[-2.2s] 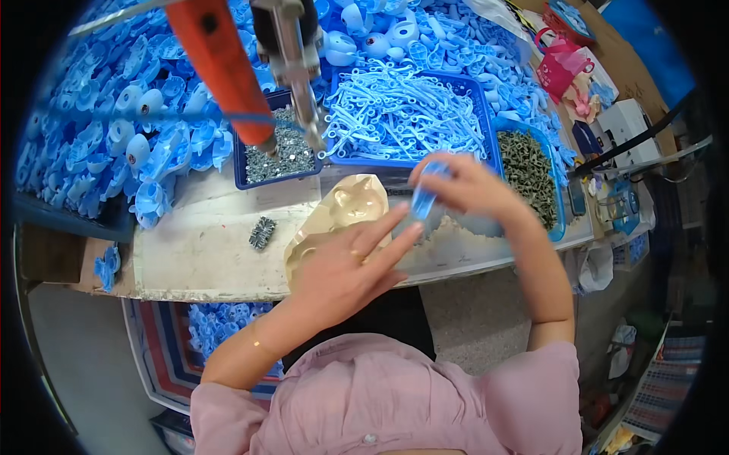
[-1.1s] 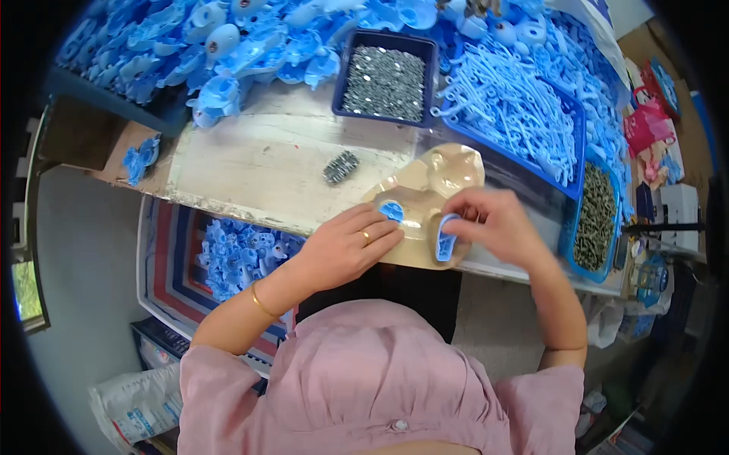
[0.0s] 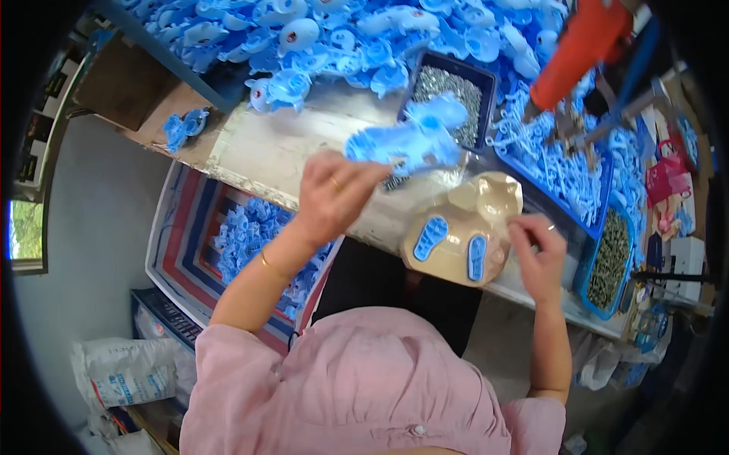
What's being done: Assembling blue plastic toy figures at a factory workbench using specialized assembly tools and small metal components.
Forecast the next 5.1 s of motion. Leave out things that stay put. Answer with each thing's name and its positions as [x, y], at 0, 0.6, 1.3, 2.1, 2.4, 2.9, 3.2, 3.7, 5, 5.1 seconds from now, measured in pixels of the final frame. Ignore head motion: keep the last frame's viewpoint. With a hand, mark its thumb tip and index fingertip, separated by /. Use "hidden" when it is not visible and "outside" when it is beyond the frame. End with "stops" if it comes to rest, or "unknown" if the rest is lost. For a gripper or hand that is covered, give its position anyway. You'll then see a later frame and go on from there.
blue toy body shell: [408, 141] [470, 215] [471, 227] [484, 224] [484, 224] [484, 224] [484, 224] [484, 224] [473, 227] [472, 226]
blue plastic link rod: hidden hidden hidden [534, 190] [472, 218] [467, 215] [467, 217] [474, 243] [458, 235] [457, 234]
small metal spring: hidden hidden hidden hidden hidden hidden hidden [570, 244] [482, 239] [482, 239]
left hand: [368, 177]/[386, 166] [423, 245]/[435, 202] [440, 249]/[453, 209] [480, 230]/[484, 201] [489, 215]/[489, 198] [471, 220]/[467, 220] [473, 223]/[469, 221] [487, 248]/[484, 244] [448, 235]/[458, 202] [448, 234]/[457, 202]
right hand: [514, 229]/[512, 223] [462, 261]/[450, 242] [557, 201]/[559, 196] [567, 213]/[567, 199] [509, 266]/[509, 252] [606, 257]/[607, 261] [601, 258]/[603, 261] [578, 247]/[574, 242] [487, 239]/[492, 225] [486, 238]/[491, 224]

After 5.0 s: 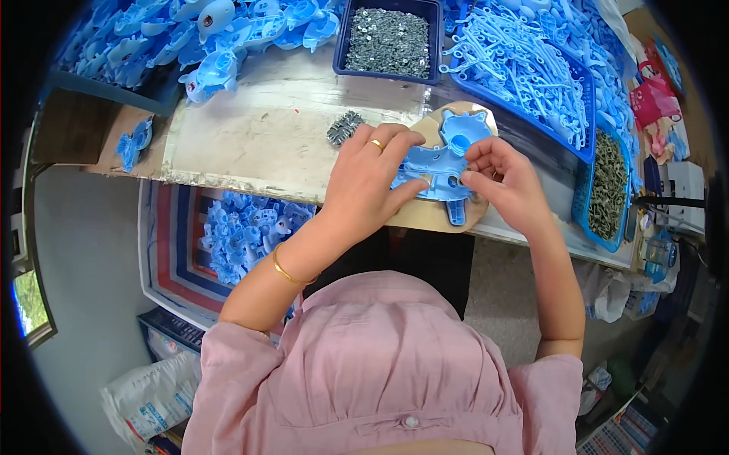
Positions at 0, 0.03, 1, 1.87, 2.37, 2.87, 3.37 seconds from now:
orange electric screwdriver: [496, 26] [496, 26] [496, 26] outside outside [549, 26] [556, 49]
left hand: [417, 181]/[419, 141] [417, 180]/[419, 142] [413, 172]/[408, 168] [375, 63]/[359, 60] [392, 71]/[380, 67] [446, 158]/[437, 145] [440, 184]/[437, 157]

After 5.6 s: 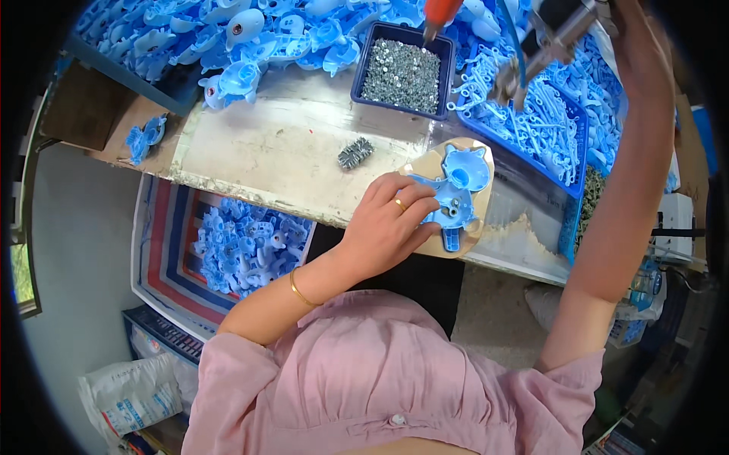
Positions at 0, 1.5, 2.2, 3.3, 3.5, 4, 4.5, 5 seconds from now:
metal pneumatic tool with blue hose: hidden [594, 87] [563, 1] stops
blue toy front leg: [451, 239] [415, 268] hidden hidden hidden hidden hidden hidden
blue toy body shell: [451, 196] [439, 214] hidden hidden hidden hidden hidden hidden
blue toy hind leg: hidden hidden hidden [474, 193] [447, 189] [404, 204] [399, 213] [392, 214]
blue toy front leg: hidden hidden hidden hidden hidden [521, 190] [451, 227] [450, 230]
left hand: [431, 228]/[436, 204] [395, 247]/[392, 231] [348, 261]/[355, 219] [440, 225]/[455, 190] [413, 221]/[427, 187] [385, 240]/[399, 212] [379, 220]/[386, 192] [253, 81]/[243, 72]

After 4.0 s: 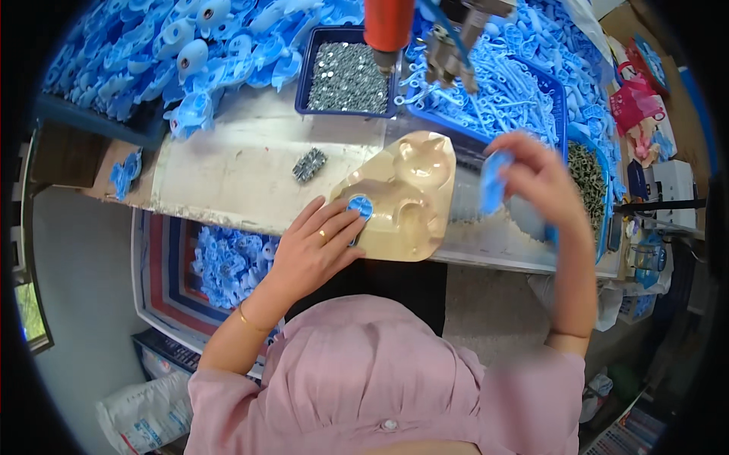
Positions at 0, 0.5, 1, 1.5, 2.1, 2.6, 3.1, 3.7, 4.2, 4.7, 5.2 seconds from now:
blue toy hind leg: [359, 214] [356, 223] [350, 230] stops
blue toy front leg: [493, 182] [419, 231] [416, 235] [417, 242] stops
blue toy body shell: hidden hidden [205, 93] [381, 185] [407, 187] [403, 199] [416, 198] [399, 189] stops
blue plastic link rod: hidden hidden hidden hidden hidden [480, 121] [446, 206] [437, 223] [416, 213] [438, 220] [426, 226]
small metal spring: hidden hidden hidden hidden hidden hidden hidden hidden hidden [500, 191] [446, 223]
left hand: [352, 250]/[361, 221] [341, 232]/[342, 203] [210, 109]/[200, 101] [325, 187]/[332, 157] [358, 235]/[357, 176] [358, 233]/[360, 182] [406, 232]/[419, 183] [436, 244]/[444, 225] [424, 231]/[430, 219] [438, 227]/[437, 229] [434, 231]/[423, 223]
right hand: [505, 166]/[497, 146] [422, 222]/[415, 201] [406, 213]/[398, 204] [389, 239]/[371, 210] [402, 232]/[390, 215] [488, 116]/[494, 120] [447, 211]/[448, 206] [533, 208]/[529, 192] [597, 191]/[599, 192] [512, 202]/[505, 184] [451, 217]/[445, 212]

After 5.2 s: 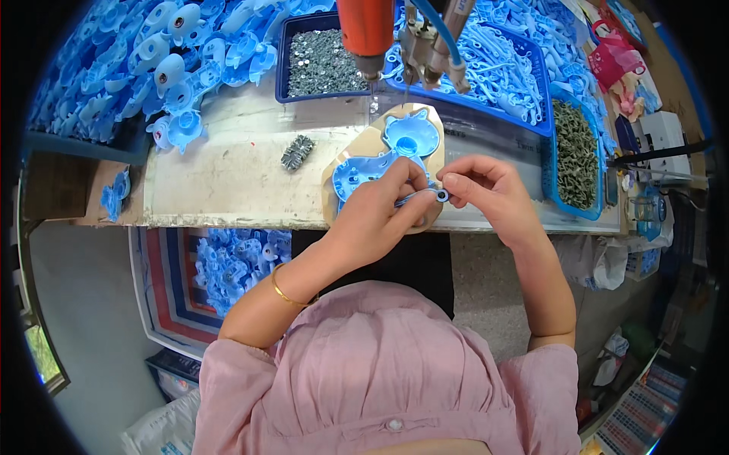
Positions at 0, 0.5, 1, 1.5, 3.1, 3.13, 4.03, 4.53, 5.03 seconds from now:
orange electric screwdriver: [364, 28] [364, 28] [364, 28] [364, 28] outside outside outside outside [390, 16]
blue toy body shell: [387, 162] [387, 162] [391, 172] [389, 173] [374, 177] stops
blue plastic link rod: [421, 197] [422, 198] [388, 184] [381, 180] [376, 184] stops
small metal spring: [441, 190] [440, 196] [417, 183] [406, 180] stops
left hand: [430, 197]/[418, 191] [427, 204]/[416, 191] [377, 199]/[368, 154] [367, 185]/[358, 159] [332, 82]/[328, 72] [333, 84]/[328, 74] [357, 96]/[352, 97] [371, 158]/[356, 151] [380, 175]/[363, 168]
right hand: [445, 180]/[438, 177] [443, 185]/[442, 183] [424, 181]/[423, 169] [412, 175]/[414, 165] outside outside outside [337, 52]/outside [332, 81]/[328, 45]

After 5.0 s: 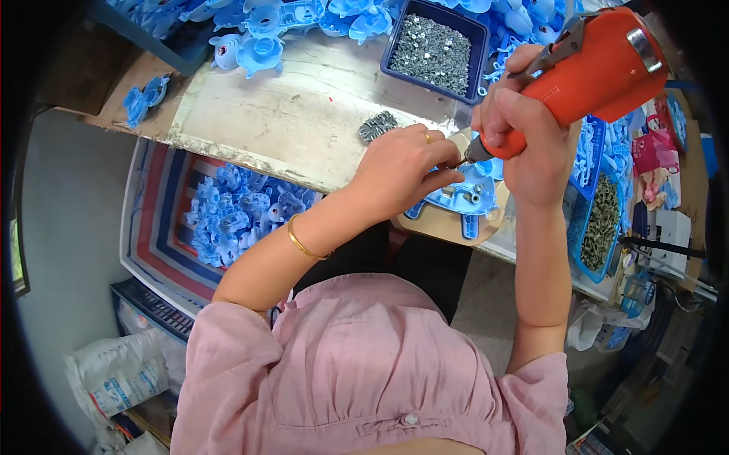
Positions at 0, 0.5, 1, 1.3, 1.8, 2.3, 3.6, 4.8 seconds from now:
orange electric screwdriver: [581, 80] [559, 99] [536, 96] [531, 97] [542, 44] stops
metal pneumatic tool with blue hose: hidden hidden hidden hidden hidden [638, 101] [574, 49] [574, 49]
blue toy front leg: [469, 225] [469, 225] [469, 225] [469, 225] [469, 225] [469, 225] [359, 273] hidden
blue toy body shell: [467, 191] [463, 189] [456, 188] [450, 187] [462, 180] [482, 185] [397, 201] hidden
left hand: [460, 181]/[446, 168] [445, 197]/[447, 156] [436, 200]/[442, 146] [434, 199]/[437, 151] [435, 197]/[434, 140] [456, 221]/[466, 188] [343, 251]/[339, 229] [500, 235]/[527, 211]
right hand: [504, 92]/[504, 56] [480, 117]/[482, 82] [465, 113]/[470, 90] [459, 118]/[461, 118] [611, 109]/[606, 74] unknown

